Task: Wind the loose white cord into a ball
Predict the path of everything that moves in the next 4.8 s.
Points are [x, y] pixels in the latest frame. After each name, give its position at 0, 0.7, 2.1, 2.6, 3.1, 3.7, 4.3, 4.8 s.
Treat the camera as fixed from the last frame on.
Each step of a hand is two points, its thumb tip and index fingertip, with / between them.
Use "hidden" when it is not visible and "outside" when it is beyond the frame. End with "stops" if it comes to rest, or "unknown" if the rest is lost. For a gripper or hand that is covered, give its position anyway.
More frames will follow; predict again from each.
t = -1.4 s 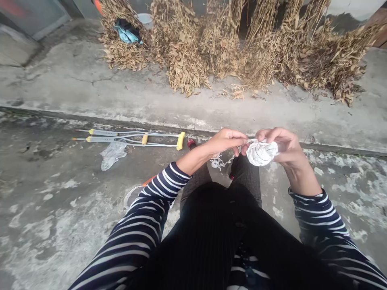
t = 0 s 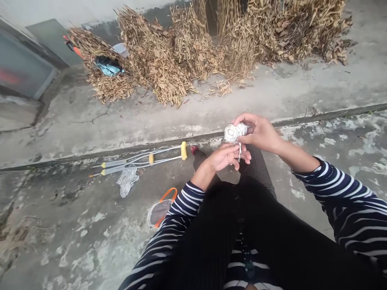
ball of white cord: [235, 133] [231, 112] hidden [244, 62] outside [314, 17] [264, 51] [237, 98]
left hand: [241, 147]/[243, 153] [236, 121]/[235, 131] [218, 117]/[217, 118] [217, 119]/[217, 122] [235, 138]/[236, 137] [248, 113]/[250, 114] [220, 131]/[218, 130] [237, 121]/[237, 118]
right hand: [236, 140]/[235, 128] [227, 122]/[236, 106] unknown

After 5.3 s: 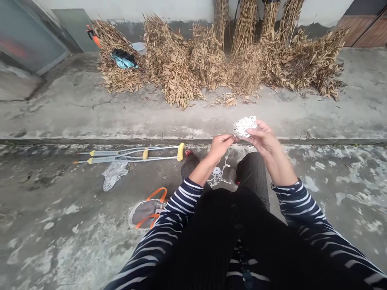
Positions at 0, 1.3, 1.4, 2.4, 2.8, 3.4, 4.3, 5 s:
ball of white cord: [245, 127] [248, 121] [246, 122] [237, 132] [235, 131] [241, 125] [235, 138] [237, 143]
left hand: [237, 137]/[238, 140] [242, 144]/[241, 149] [244, 145]/[243, 151] [239, 138]/[239, 135] [239, 131]/[239, 129] [227, 145]/[230, 145] [231, 142]/[233, 143] [232, 147]/[234, 149]
right hand: [245, 132]/[250, 122] [248, 124]/[249, 120] [248, 126]/[248, 120] [238, 136]/[242, 126] [236, 135]/[241, 124] [237, 131]/[248, 121] [235, 143]/[233, 135] [236, 149]/[235, 139]

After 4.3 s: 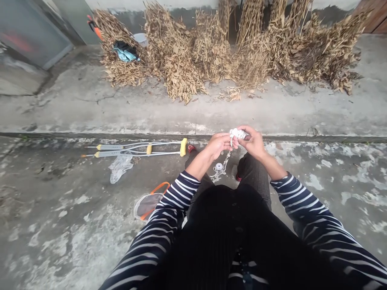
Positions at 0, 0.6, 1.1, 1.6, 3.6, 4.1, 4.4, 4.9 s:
ball of white cord: [238, 135] [240, 140] [242, 138] [261, 137] hidden hidden hidden [341, 55]
left hand: [233, 139]/[236, 140] [235, 145]/[237, 147] [234, 147]/[232, 152] [222, 150]/[216, 154] [241, 141]/[240, 144] [249, 60]/[247, 67] [257, 142]/[256, 145] [249, 24]/[254, 25]
right hand: [238, 140]/[237, 131] [239, 146]/[239, 136] [246, 141]/[239, 134] [266, 138]/[258, 132] unknown

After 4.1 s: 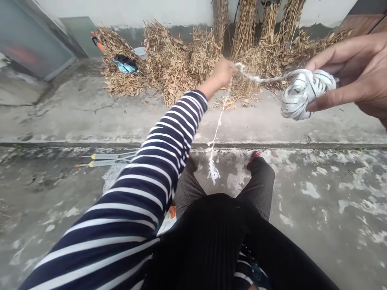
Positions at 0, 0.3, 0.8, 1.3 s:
ball of white cord: hidden hidden [301, 83] [282, 107]
left hand: [236, 75]/[234, 82] [246, 153]/[245, 156] [231, 47]/[236, 47] [212, 155]/[214, 154]

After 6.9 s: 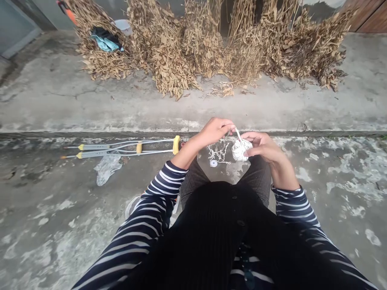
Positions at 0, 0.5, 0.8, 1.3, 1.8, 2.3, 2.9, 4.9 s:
ball of white cord: [242, 150] [242, 147] [250, 135] [248, 137] [239, 147] [243, 142] [247, 135] hidden
left hand: [234, 126]/[234, 134] [229, 137]/[225, 140] [222, 151]/[219, 152] [235, 127]/[233, 136] [231, 121]/[228, 127] [236, 136]/[237, 136] [237, 139]/[238, 143] [254, 96]/[262, 95]
right hand: [243, 155]/[239, 142] [243, 152]/[239, 142] [250, 141]/[247, 130] [246, 141]/[242, 133] [243, 153]/[237, 139] [245, 147]/[244, 135] [249, 139]/[249, 128] unknown

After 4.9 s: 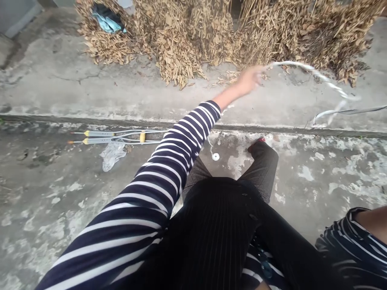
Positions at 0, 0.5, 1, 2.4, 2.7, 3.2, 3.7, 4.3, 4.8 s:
ball of white cord: hidden hidden [361, 114] [329, 109] [334, 114] [315, 102] [314, 102] [290, 100] [274, 105]
left hand: [263, 88]/[272, 87] [212, 104]/[214, 108] [279, 104]/[282, 110] [204, 70]/[209, 75] [267, 89]/[273, 92] [203, 89]/[206, 93] [262, 108]/[268, 114] [224, 124]/[226, 121] [265, 118]/[265, 113]

